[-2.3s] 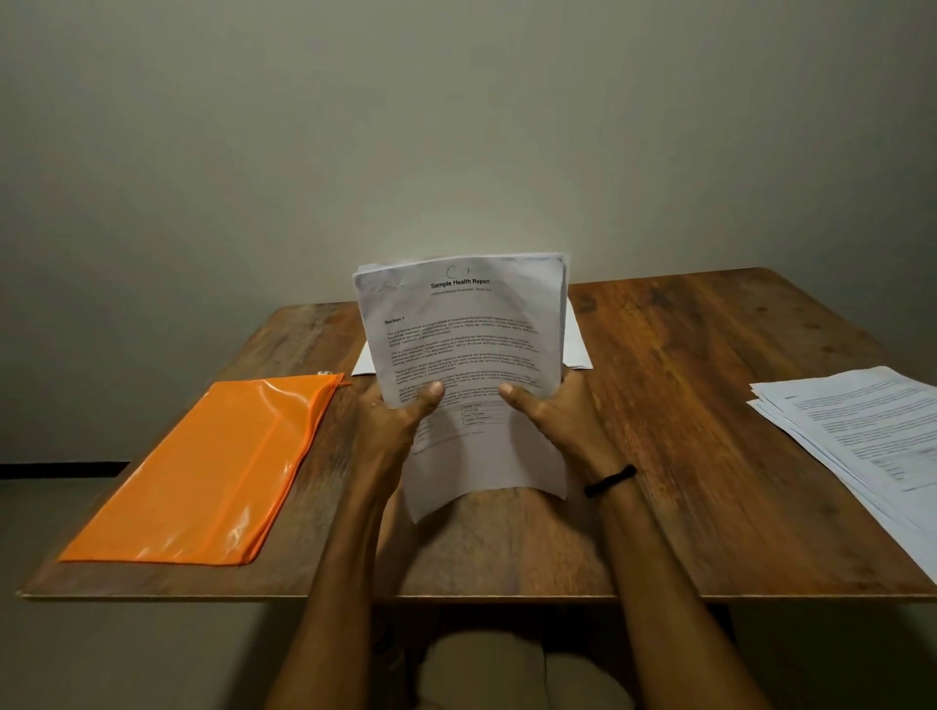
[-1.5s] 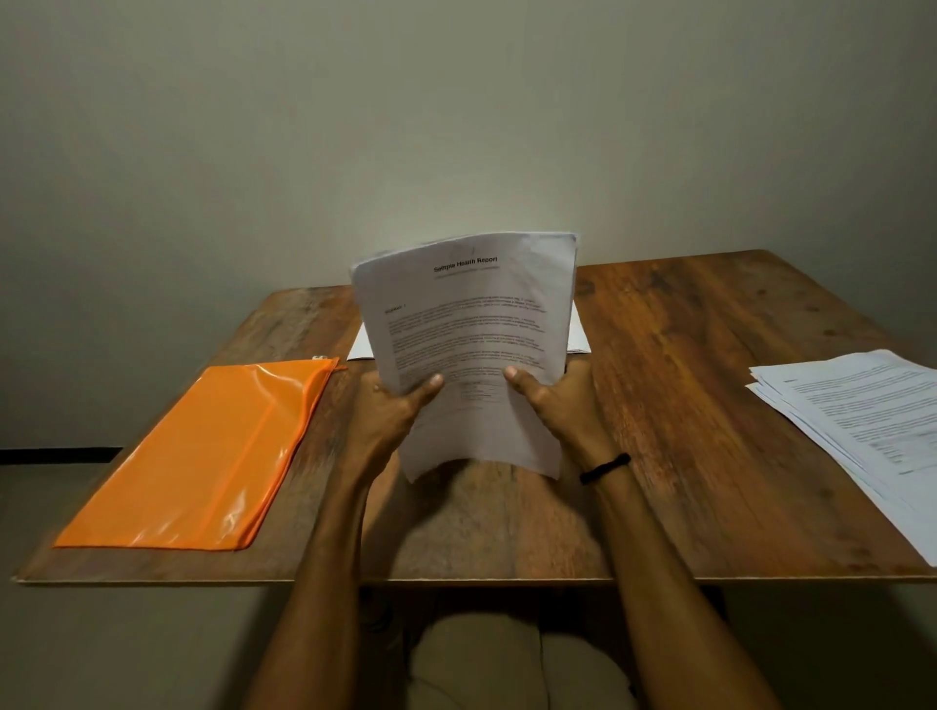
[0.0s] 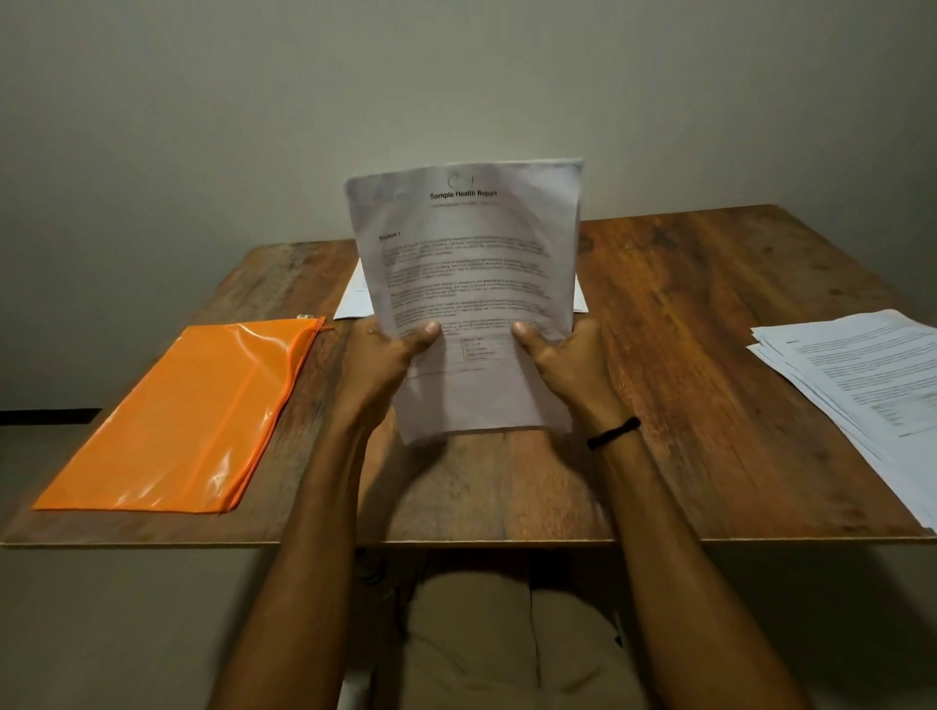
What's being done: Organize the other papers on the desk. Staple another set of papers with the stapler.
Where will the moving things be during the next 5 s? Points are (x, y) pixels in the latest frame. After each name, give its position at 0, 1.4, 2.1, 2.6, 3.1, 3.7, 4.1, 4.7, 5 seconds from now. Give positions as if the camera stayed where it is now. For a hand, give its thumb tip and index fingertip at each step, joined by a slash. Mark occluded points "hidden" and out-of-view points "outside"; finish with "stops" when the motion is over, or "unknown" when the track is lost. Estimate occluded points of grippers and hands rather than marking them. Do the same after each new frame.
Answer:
health report paper set: (471, 300) (479, 415) (481, 416) (483, 415) (492, 421) (496, 424) (482, 421) stops
blue and silver stapler: hidden (516, 278) (516, 278) (516, 278) (516, 278) (504, 280) (454, 293) (453, 298) (449, 302)
left hand: (440, 325)/(434, 305) (402, 307)/(402, 316) (387, 307)/(399, 319) (424, 320)/(428, 333) (439, 336)/(438, 334) (441, 334)/(443, 334) (440, 332)/(442, 334) (445, 332)/(435, 323) (447, 332)/(430, 324)
right hand: (516, 327)/(521, 316) (516, 374)/(508, 360) (518, 377)/(510, 362) (520, 377)/(512, 363) (557, 311)/(563, 315) (503, 276)/(505, 278) (453, 304)/(453, 295) (450, 306)/(449, 298) (445, 311)/(446, 303)

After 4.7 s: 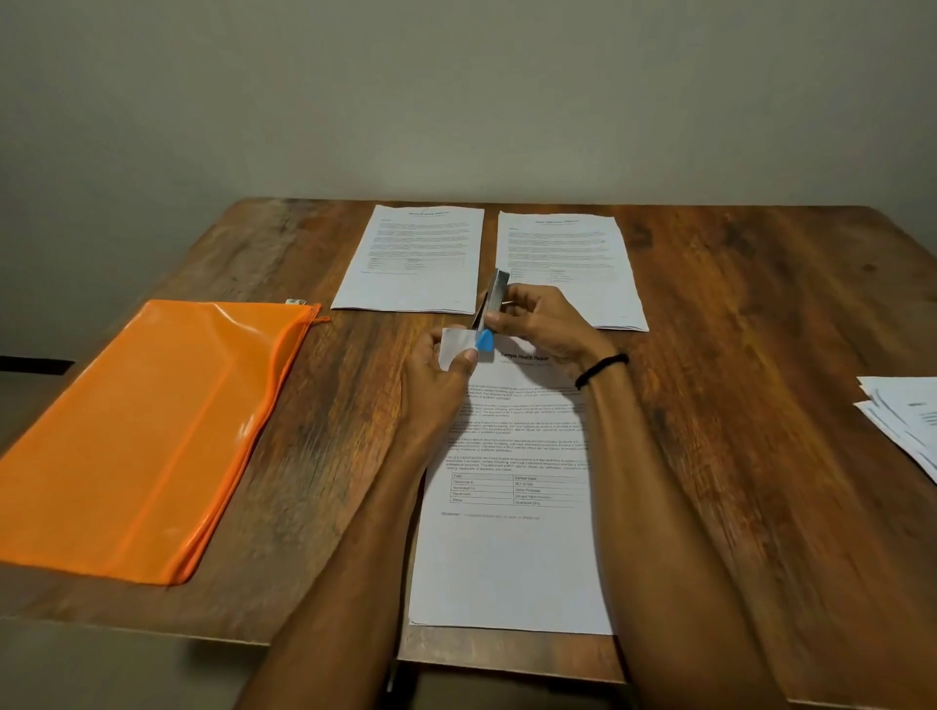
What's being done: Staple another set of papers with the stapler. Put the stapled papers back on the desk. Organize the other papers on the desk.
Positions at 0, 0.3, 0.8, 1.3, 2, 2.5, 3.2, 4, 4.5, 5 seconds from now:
health report paper set: (512, 471) (512, 472) (510, 472) (507, 477) (517, 465) (535, 412) (725, 263) (721, 274) stops
blue and silver stapler: (490, 307) (485, 312) (483, 312) (474, 311) (661, 387) (663, 404) (665, 427) (578, 329) (562, 288) (562, 288)
pile of loose printed papers: (908, 414) (908, 414) (908, 414) (908, 414) (908, 414) (908, 414) (908, 414) (908, 414) (908, 414) outside
left hand: (475, 349)/(462, 334) (478, 348)/(456, 335) (479, 351)/(470, 343) (474, 345)/(469, 343) (468, 351)/(464, 346) (478, 297)/(470, 295) (700, 291)/(684, 245) (657, 305)/(640, 262) (714, 330)/(700, 311) outside
right hand: (484, 315)/(482, 301) (477, 320)/(478, 308) (477, 324)/(474, 317) (469, 323)/(467, 316) (655, 380)/(667, 403) (664, 388)/(651, 405) (804, 296)/(820, 284) (820, 308)/(817, 302) outside/(913, 359) outside

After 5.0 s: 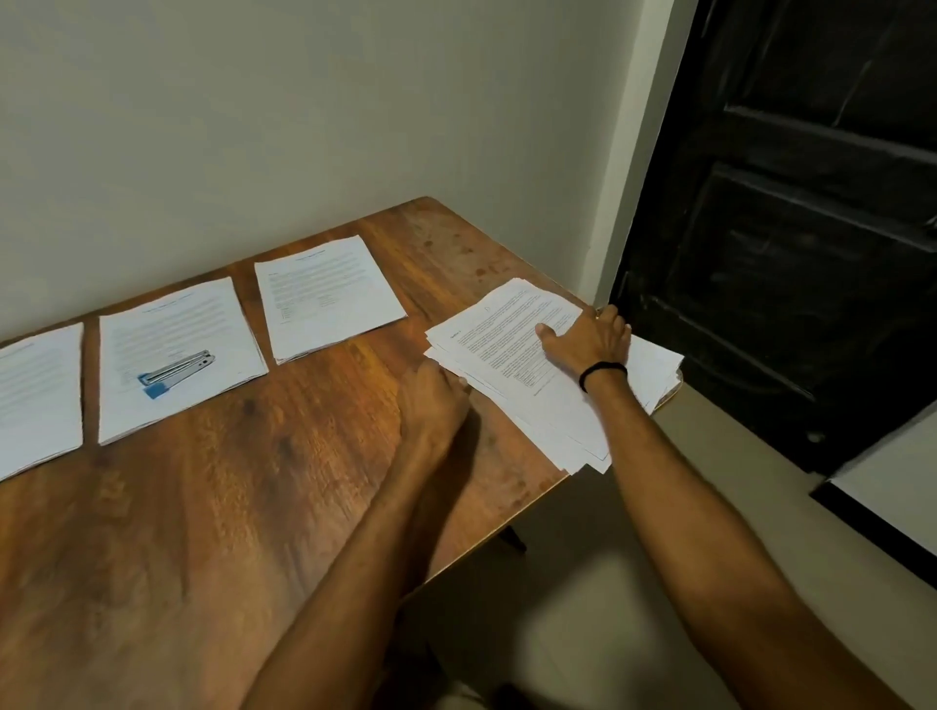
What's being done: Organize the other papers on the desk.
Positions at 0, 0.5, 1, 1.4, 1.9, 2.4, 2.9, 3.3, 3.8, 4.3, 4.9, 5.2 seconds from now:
pile of loose printed papers: (545, 369) (409, 447) (193, 570) (103, 598) (41, 630) stops
printed paper sheet: hidden hidden (199, 562) (132, 583) (136, 554) (386, 465) (394, 456) (394, 456) (412, 451) (444, 538) (448, 542) hidden
printed sheet with bold title: hidden hidden hidden hidden hidden (166, 563) (166, 563) (181, 534) (220, 516) (325, 458) (393, 438) (399, 453)
left hand: (460, 377)/(464, 376) (363, 423)/(322, 426) (156, 526)/(139, 484) (99, 559)/(31, 536) (86, 554)/(16, 548) (87, 563)/(26, 555) (107, 554)/(52, 538) (57, 544)/outside (111, 514)/(91, 496) (225, 480)/(217, 464) (311, 435)/(298, 419) (328, 437)/(311, 423)
right hand: (540, 324)/(589, 319) (430, 394)/(476, 378) (264, 490)/(284, 475) (233, 501)/(248, 507) (239, 472)/(233, 474) (372, 401)/(397, 376) (213, 461)/(242, 449) (214, 463)/(226, 456) (384, 413)/(421, 392) (417, 395)/(432, 397) (442, 370)/(453, 388) (455, 396)/(469, 401)

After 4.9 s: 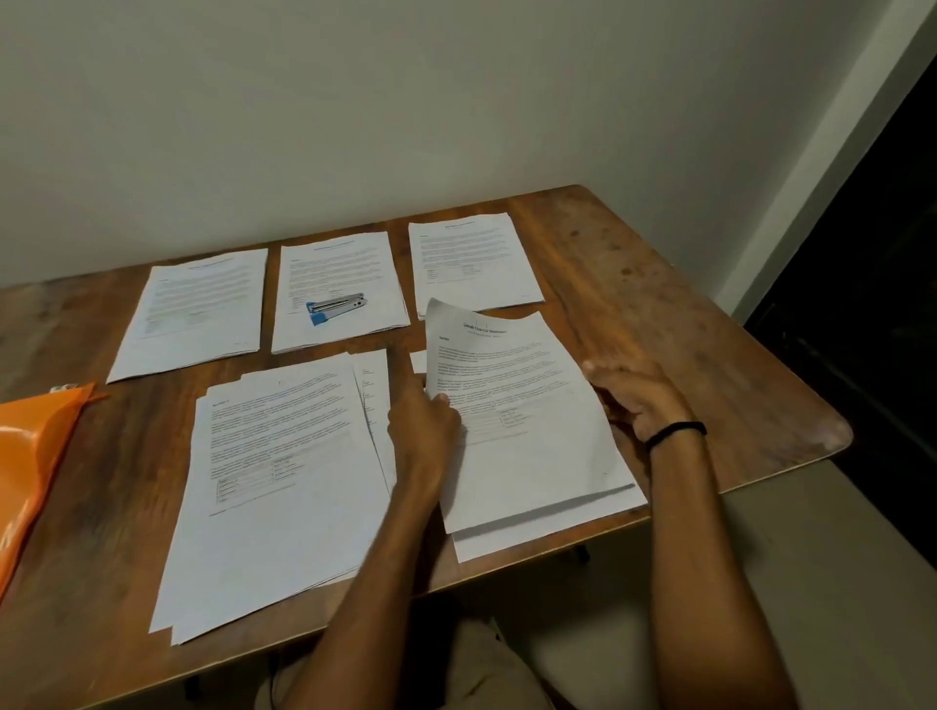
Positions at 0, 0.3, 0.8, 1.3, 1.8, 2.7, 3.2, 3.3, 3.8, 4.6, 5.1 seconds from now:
printed sheet with bold title: (520, 414) (520, 430) (515, 430) (542, 414) (542, 414) (556, 410) (534, 421) (540, 417) (603, 282) (521, 421) (521, 421)
printed paper sheet: (278, 480) (278, 480) (278, 480) (278, 480) (274, 478) (410, 457) (402, 462) (401, 461) (464, 446) hidden hidden
left hand: (448, 391)/(441, 373) (463, 397)/(454, 380) (462, 415)/(424, 382) (423, 395)/(412, 387) (291, 447)/(278, 431) (348, 431)/(337, 400) (335, 433)/(319, 404) (333, 435)/(318, 403) (403, 412)/(390, 386) (447, 397)/(458, 381) (280, 421)/(267, 411)
right hand: (580, 362)/(585, 382) (582, 390)/(599, 398) (547, 391)/(560, 380) (514, 379)/(527, 361) (338, 420)/(356, 406) (529, 394)/(592, 394) (538, 394)/(553, 380) (548, 387)/(549, 372) (645, 274)/(650, 261) (534, 393)/(570, 362) (340, 425)/(355, 429)

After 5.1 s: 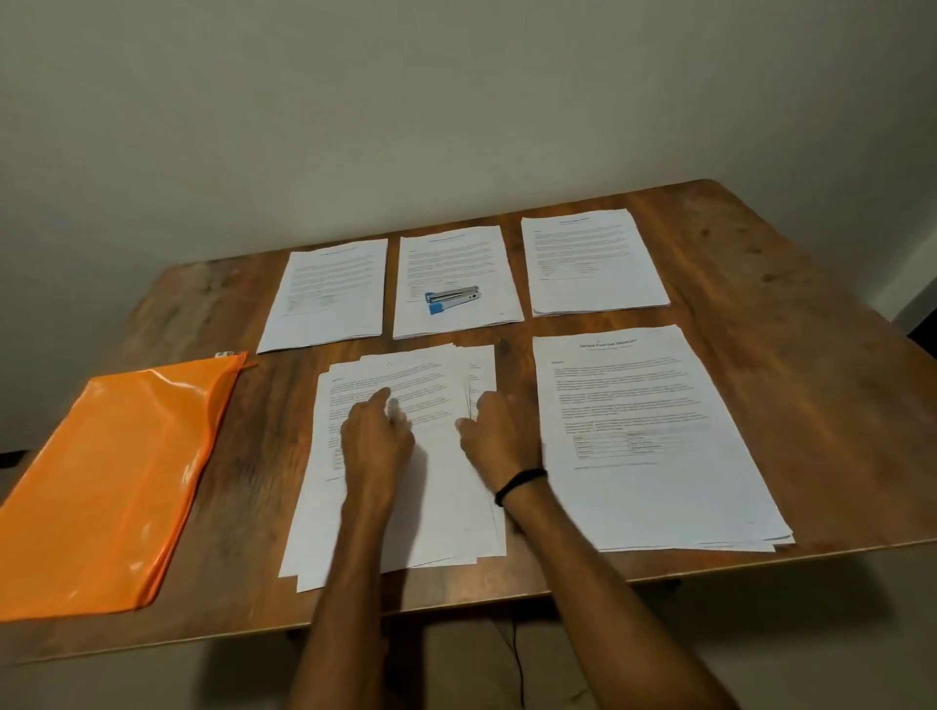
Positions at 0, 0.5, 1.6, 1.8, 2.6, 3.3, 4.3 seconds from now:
printed sheet with bold title: (644, 432) (644, 432) (644, 432) (644, 432) (644, 432) (664, 437) (651, 420)
printed paper sheet: (392, 457) (391, 453) (360, 460) (371, 460) (549, 401) (543, 433) (543, 458)
left hand: (405, 404)/(391, 393) (395, 396)/(391, 403) (338, 412)/(346, 422) (357, 395)/(359, 405) (480, 365)/(447, 361) (491, 408)/(469, 373) (531, 396)/(537, 398)
right hand: (460, 414)/(473, 420) (443, 403)/(455, 396) (429, 409)/(452, 394) (433, 412)/(450, 406) (620, 360)/(624, 364) (689, 394)/(691, 393) (698, 371)/(701, 361)

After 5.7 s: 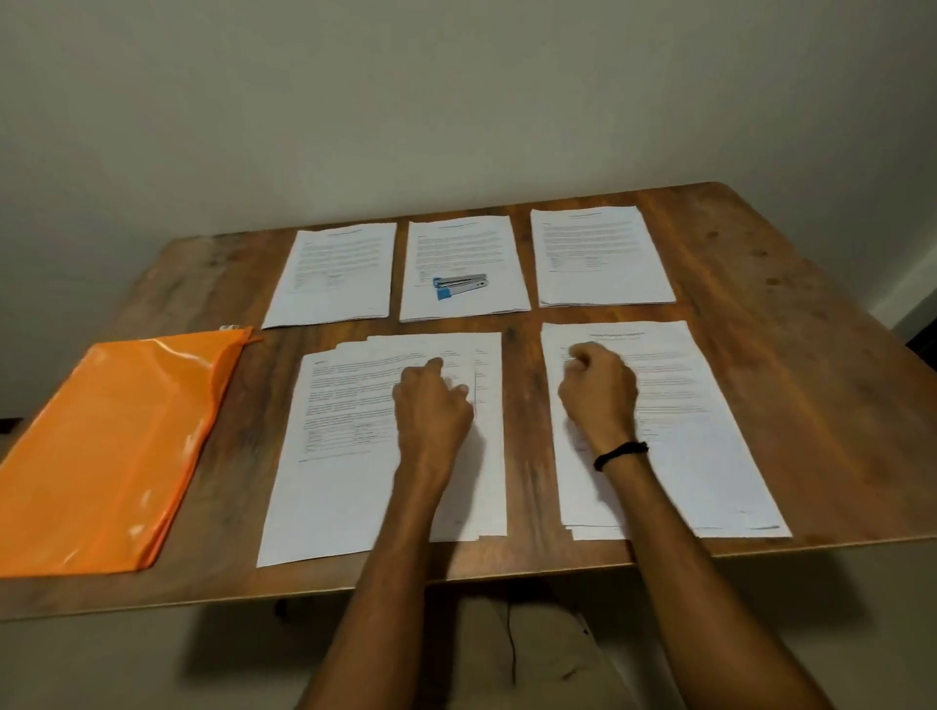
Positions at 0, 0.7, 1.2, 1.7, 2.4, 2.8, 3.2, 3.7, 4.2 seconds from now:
printed sheet with bold title: (651, 425) (651, 425) (651, 425) (651, 425) (636, 424) (617, 420) (679, 316) (601, 422) (581, 419)
printed paper sheet: (366, 447) (366, 447) (357, 441) (355, 443) (452, 421) (458, 425) (488, 429) (523, 424) hidden
left hand: (465, 384)/(438, 357) (388, 410)/(391, 389) (359, 407)/(362, 391) (345, 405)/(339, 392) (376, 403)/(371, 383) (388, 405)/(379, 385) (413, 407)/(406, 386) (517, 394)/(521, 388) (493, 391)/(492, 383)
right hand: (579, 363)/(570, 357) (417, 400)/(435, 396) (398, 398)/(429, 383) (396, 408)/(404, 389) (631, 388)/(709, 397) (645, 387)/(679, 374) (717, 328)/(711, 320) (645, 389)/(638, 386) (599, 361)/(617, 346)

